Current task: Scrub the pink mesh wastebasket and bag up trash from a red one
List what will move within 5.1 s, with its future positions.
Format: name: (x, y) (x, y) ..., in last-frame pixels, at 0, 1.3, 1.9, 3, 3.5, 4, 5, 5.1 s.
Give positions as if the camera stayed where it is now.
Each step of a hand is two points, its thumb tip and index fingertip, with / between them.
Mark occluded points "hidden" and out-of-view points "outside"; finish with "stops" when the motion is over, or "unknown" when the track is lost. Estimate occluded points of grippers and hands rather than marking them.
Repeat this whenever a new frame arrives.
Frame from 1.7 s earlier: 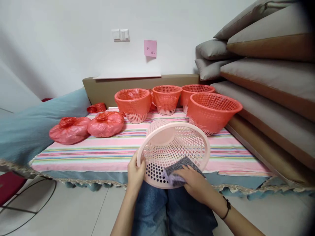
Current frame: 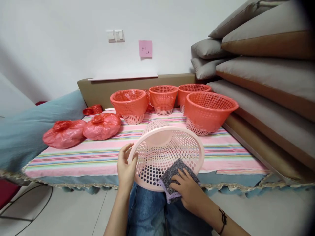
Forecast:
gray and purple scrubbing cloth: (176, 176) (157, 147) (178, 179) (156, 146) (159, 180) (179, 182) (161, 147) (162, 153)
left hand: (138, 153)/(133, 145) (139, 162)/(136, 149) (135, 156)/(139, 141) (134, 162)/(137, 147) (134, 160)/(137, 147) (136, 152)/(144, 138) (139, 168)/(133, 160) (139, 169)/(133, 160)
right hand: (184, 195)/(169, 190) (151, 152)/(147, 147) (183, 203)/(165, 192) (153, 149)/(149, 143) (165, 194)/(148, 188) (187, 199)/(169, 190) (157, 153)/(151, 151) unknown

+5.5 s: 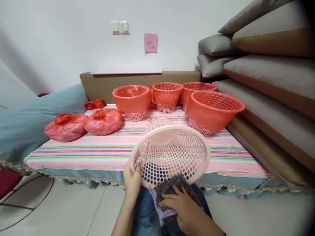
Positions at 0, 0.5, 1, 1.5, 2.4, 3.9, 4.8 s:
gray and purple scrubbing cloth: (171, 194) (166, 136) (159, 147) (159, 182) (159, 141) hidden (165, 182)
left hand: (141, 160)/(138, 151) (143, 162)/(138, 151) (138, 166)/(133, 155) (141, 164)/(137, 153) (139, 162)/(137, 151) (144, 162)/(140, 151) (142, 159)/(140, 148)
right hand: (179, 215)/(156, 206) (167, 141)/(163, 132) (153, 152)/(149, 146) (164, 199)/(144, 188) (156, 146)/(152, 138) unknown

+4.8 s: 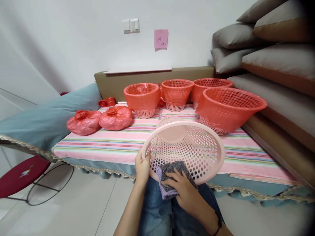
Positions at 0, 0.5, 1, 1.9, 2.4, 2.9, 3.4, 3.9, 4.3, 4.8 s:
pink mesh wastebasket: (182, 149) (187, 146) (184, 147) (193, 150) (193, 149) (178, 129) (178, 128) (169, 124) (165, 125) (167, 126)
gray and purple scrubbing cloth: (173, 177) (178, 150) (175, 149) (184, 141) (207, 191) (252, 160) (213, 146) (192, 144) (191, 138) (191, 146)
left hand: (152, 153)/(150, 143) (155, 150)/(154, 141) (153, 151)/(152, 142) (159, 150)/(163, 137) (161, 149)/(165, 136) (155, 137)/(150, 122) (158, 131)/(153, 123) (150, 134)/(144, 131) unknown
right hand: (182, 195)/(161, 184) (181, 151)/(172, 143) (175, 159)/(164, 155) (181, 147)/(174, 147) (210, 212)/(189, 204) (256, 160)/(246, 144) (206, 158)/(194, 147) (193, 150)/(187, 141) (191, 145)/(185, 137) (194, 146)/(193, 139)

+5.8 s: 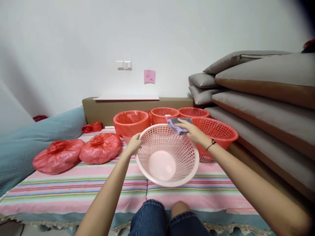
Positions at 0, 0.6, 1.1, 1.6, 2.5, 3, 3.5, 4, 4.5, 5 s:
pink mesh wastebasket: (167, 155) (168, 156) (172, 162) (168, 159) (194, 172) (188, 174) (188, 173) (170, 164) (175, 176) (160, 163)
gray and purple scrubbing cloth: (179, 125) (177, 132) (175, 132) (180, 135) (172, 146) (170, 138) (173, 136) (189, 141) (169, 141) (187, 157)
left hand: (144, 143)/(147, 136) (144, 144)/(148, 135) (145, 146)/(150, 134) (141, 150)/(143, 137) (170, 155)/(167, 148) (160, 147)/(163, 144) (162, 146)/(165, 144) (142, 155)/(143, 152) (156, 147)/(158, 146) unknown
right hand: (187, 133)/(176, 124) (176, 134)/(178, 132) (173, 132)/(172, 128) (180, 137)/(180, 133) (175, 141)/(168, 141) (172, 145)/(167, 131) (176, 140)/(173, 134) (190, 142)/(191, 140) (175, 144)/(170, 138) (186, 156)/(188, 151)

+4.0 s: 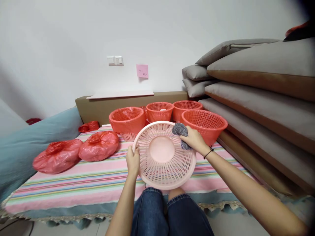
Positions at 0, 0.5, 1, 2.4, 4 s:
pink mesh wastebasket: (164, 155) (168, 165) (155, 155) (154, 144) (148, 140)
gray and purple scrubbing cloth: (181, 132) (161, 134) (179, 147) (171, 167) (198, 172)
left hand: (138, 149)/(138, 146) (150, 140)/(151, 139) unknown
right hand: (181, 134)/(183, 131) (167, 137)/(163, 131) (179, 146)/(180, 142) (168, 160)/(170, 157) (203, 170)/(200, 167)

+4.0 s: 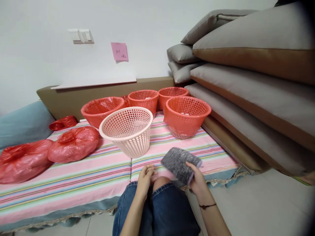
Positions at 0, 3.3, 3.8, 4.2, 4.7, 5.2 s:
gray and purple scrubbing cloth: (180, 164) hidden (185, 151) stops
empty red plastic bag: (126, 101) (106, 103) (90, 93) (106, 77) (150, 131) (113, 178)
left hand: (156, 166)/(155, 166) (115, 147)/(116, 144) (112, 145)/(113, 142) (111, 144)/(113, 141) (117, 157)/(118, 154) (134, 173)/(128, 160)
right hand: (186, 161)/(183, 157) (127, 102)/(123, 101) (113, 75)/(106, 64) (128, 79)/(132, 43) (187, 159)/(208, 143) (168, 218)/(154, 212)

